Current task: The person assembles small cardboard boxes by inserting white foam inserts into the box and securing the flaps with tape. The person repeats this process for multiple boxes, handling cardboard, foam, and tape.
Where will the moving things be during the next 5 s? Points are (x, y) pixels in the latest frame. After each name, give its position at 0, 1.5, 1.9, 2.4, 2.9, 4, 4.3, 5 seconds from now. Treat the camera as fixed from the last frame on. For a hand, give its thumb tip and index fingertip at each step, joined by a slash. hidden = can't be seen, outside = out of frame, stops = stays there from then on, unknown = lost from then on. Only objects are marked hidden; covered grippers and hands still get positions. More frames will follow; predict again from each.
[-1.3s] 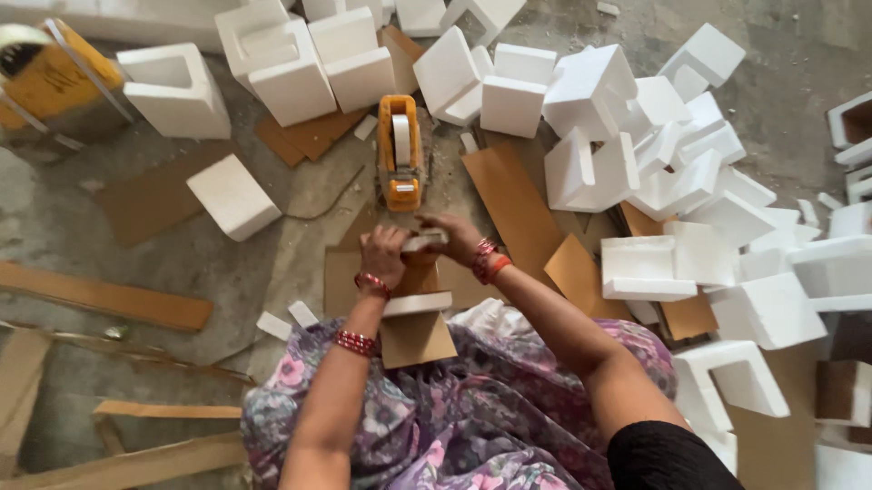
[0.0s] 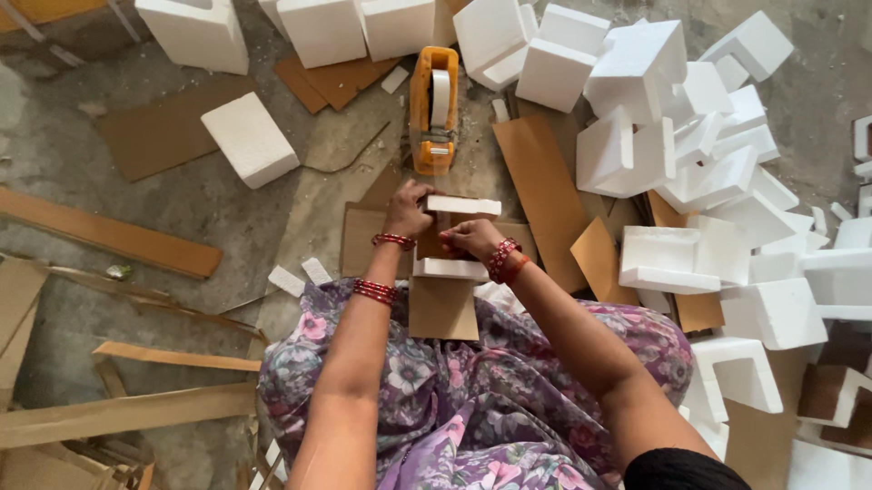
white foam U-insert wrapped in brown cardboard: (451, 245) (451, 240) (450, 241) (448, 239) (456, 215) (430, 231) (435, 221) (429, 228)
left hand: (427, 209)/(441, 191) (420, 208)/(426, 198) (407, 207)/(411, 186) (422, 212)/(425, 198) (415, 214)/(403, 222) (406, 204)/(431, 184) stops
right hand: (446, 232)/(444, 239) (429, 168)/(431, 171) (446, 196)/(455, 192) (437, 175)/(439, 176) (483, 197)/(484, 192) (443, 207)/(445, 181) (449, 201)/(449, 177) (438, 124)/(440, 138)

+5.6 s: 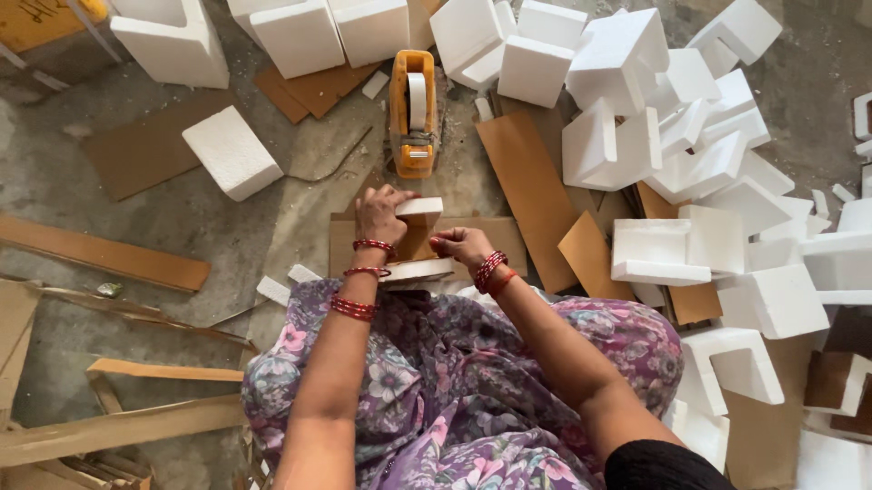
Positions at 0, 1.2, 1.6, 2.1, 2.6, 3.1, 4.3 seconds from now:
white foam U-insert wrapped in brown cardboard: (416, 241) (416, 240) (417, 249) (422, 246) (433, 238) (441, 240) (442, 241)
left hand: (393, 218)/(416, 197) (389, 217)/(410, 199) (391, 221)/(411, 206) (393, 225)/(411, 205) (408, 219)/(414, 195) (414, 218)/(422, 195) (420, 228)/(412, 209)
right hand: (436, 243)/(436, 242) (411, 163)/(409, 166) (419, 224)/(419, 219) (436, 231)/(434, 202) (440, 150)/(441, 144) (441, 224)/(439, 231) (425, 177)/(431, 183)

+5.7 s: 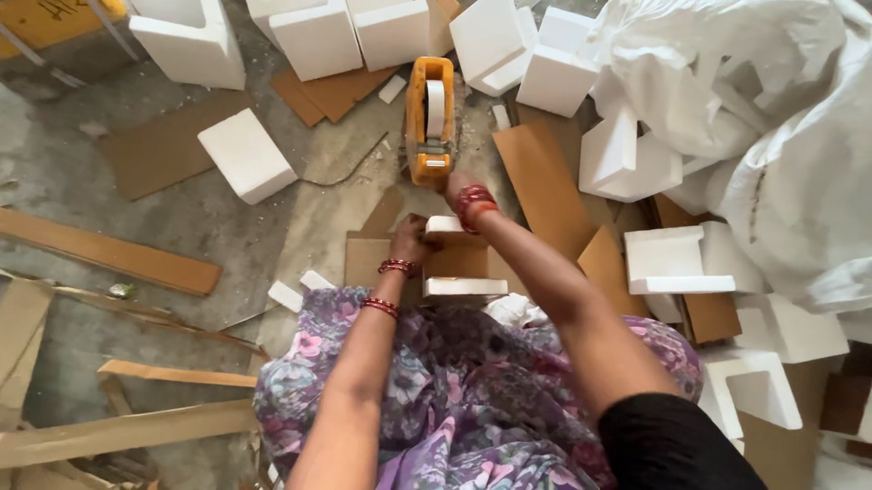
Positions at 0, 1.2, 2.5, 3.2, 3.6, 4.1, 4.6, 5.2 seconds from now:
white foam U-insert wrapped in brown cardboard: (458, 259) (452, 245) (457, 243) (448, 260) (452, 258) (455, 289) (483, 312) (463, 306)
left hand: (442, 243)/(436, 224) (435, 227)/(431, 205) (433, 226)/(433, 206) (428, 243)/(427, 221) (429, 243)/(425, 221) (441, 290)/(442, 273) (465, 331)/(470, 331) (464, 331)/(467, 333)
right hand: (442, 203)/(455, 194) (438, 139)/(455, 150) (440, 242)/(444, 233) (445, 176)/(448, 174) (432, 169)/(434, 176) (431, 254)/(440, 249) (461, 268)/(472, 224) (445, 271)/(460, 231)

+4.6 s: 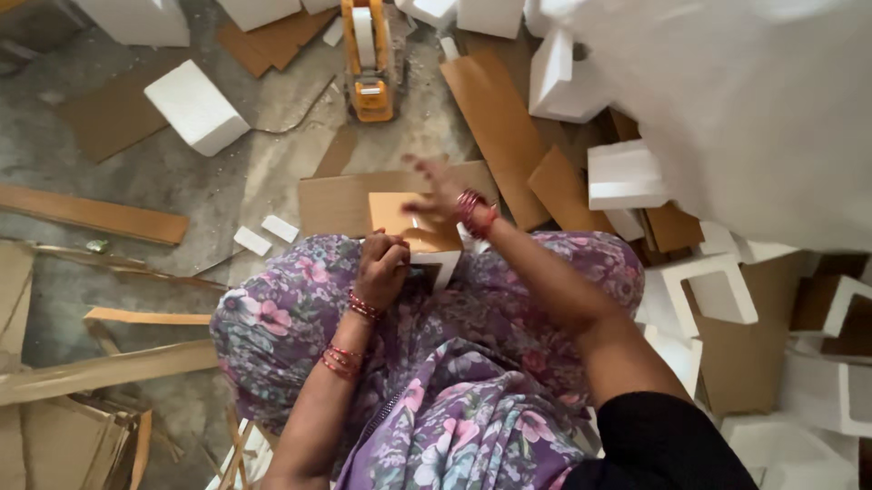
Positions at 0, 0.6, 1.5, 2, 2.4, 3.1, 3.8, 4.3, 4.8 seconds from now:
white foam U-insert wrapped in brown cardboard: (418, 238) (411, 239) (512, 363) outside hidden hidden hidden hidden hidden
white foam U-shaped insert: (699, 286) (699, 286) (699, 286) (699, 286) (699, 286) (768, 248) (481, 205) (433, 191) (412, 201)
long dull brown cardboard strip: (395, 197) (395, 197) (395, 197) (395, 197) (395, 197) (395, 197) (390, 219) (374, 208) (399, 216)
left hand: (403, 259)/(405, 257) (404, 260)/(405, 260) (427, 224)/(427, 186) (652, 342)/(684, 326) (568, 295)/(588, 280) (323, 204)/(314, 194) (313, 209)/(305, 203) (313, 186)/(310, 173) (347, 185)/(347, 174)
right hand: (406, 201)/(416, 157) (397, 209)/(411, 167) (554, 329)/(545, 298) (807, 450)/(847, 435) (721, 352)/(779, 339) (733, 279)/(777, 259) (424, 201)/(450, 174) (379, 167)/(399, 169) (356, 184)/(379, 173)

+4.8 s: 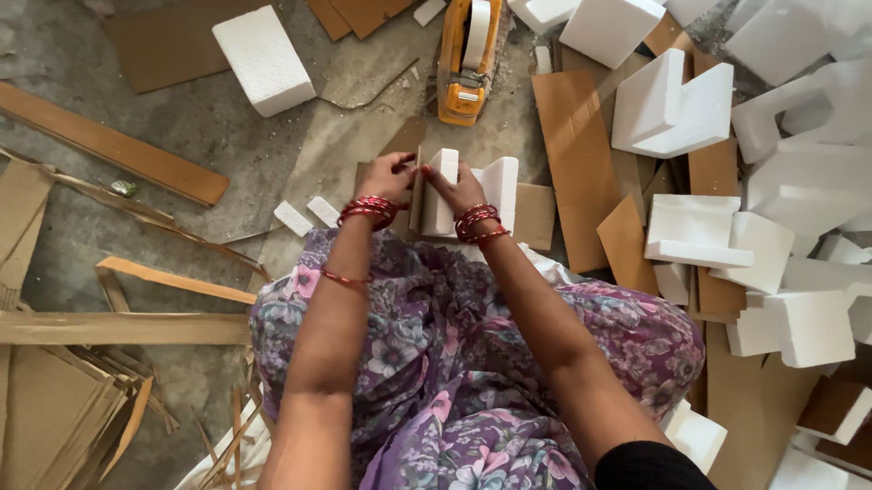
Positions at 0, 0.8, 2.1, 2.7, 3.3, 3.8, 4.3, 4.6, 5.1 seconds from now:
white foam U-shaped insert: (470, 195) (468, 193) (473, 202) (460, 196) (466, 205) (468, 197) (436, 224) (457, 182) (429, 207)
long dull brown cardboard strip: (456, 208) (459, 207) (483, 206) (449, 209) (441, 234) (448, 244) hidden hidden hidden
orange-brown cardboard sheet: (625, 245) (625, 245) (625, 245) (625, 245) (625, 245) (620, 236) (490, 165) (439, 171) (443, 170)
left hand: (414, 167)/(413, 154) (393, 174)/(382, 142) (448, 215)/(424, 169) (433, 227)/(402, 177) (434, 250)/(466, 169) (436, 253)/(457, 167) (422, 236)/(433, 185) (407, 210)/(411, 204) (425, 231)/(434, 179)
right hand: (424, 168)/(444, 159) (425, 175)/(442, 155) (538, 216)/(554, 210) (474, 224)/(489, 175) (470, 182)/(431, 158) (598, 251)/(626, 212) (559, 224)/(560, 219) (530, 226)/(498, 207) (466, 182)/(478, 161)

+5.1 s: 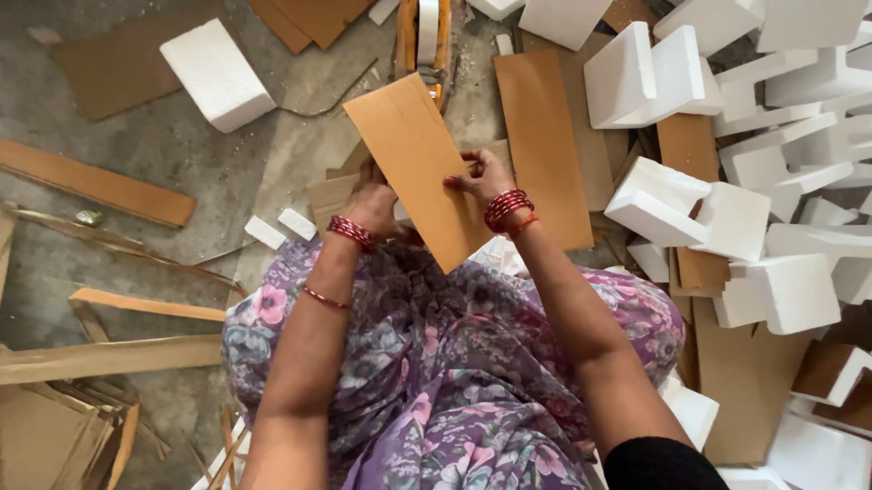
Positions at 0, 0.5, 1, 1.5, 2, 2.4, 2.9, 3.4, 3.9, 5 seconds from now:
white foam U-shaped insert: (402, 211) (390, 222) (388, 229) (419, 216) (415, 206) (422, 196) (422, 200) (417, 198) (416, 203) (416, 195)
orange-brown cardboard sheet: (420, 170) (414, 171) (428, 174) (426, 173) (416, 180) (418, 189) (416, 199) (417, 194) (419, 205) (412, 199)
left hand: (404, 235)/(409, 180) (402, 196)/(392, 158) (394, 197)/(394, 152) (402, 195)/(403, 162) (394, 177)/(391, 148) (401, 167)/(394, 158) (407, 175)/(403, 171) (394, 176)/(402, 172) (399, 172)/(407, 166) (393, 166)/(416, 145)
right hand: (442, 181)/(454, 158) (438, 181)/(450, 166) (435, 197)/(439, 185) (431, 195)/(433, 188) (425, 188)/(428, 185) (420, 192)/(425, 179) (419, 192)/(421, 182) (462, 164)/(461, 156) (422, 179)/(415, 150) (425, 173)/(421, 148)

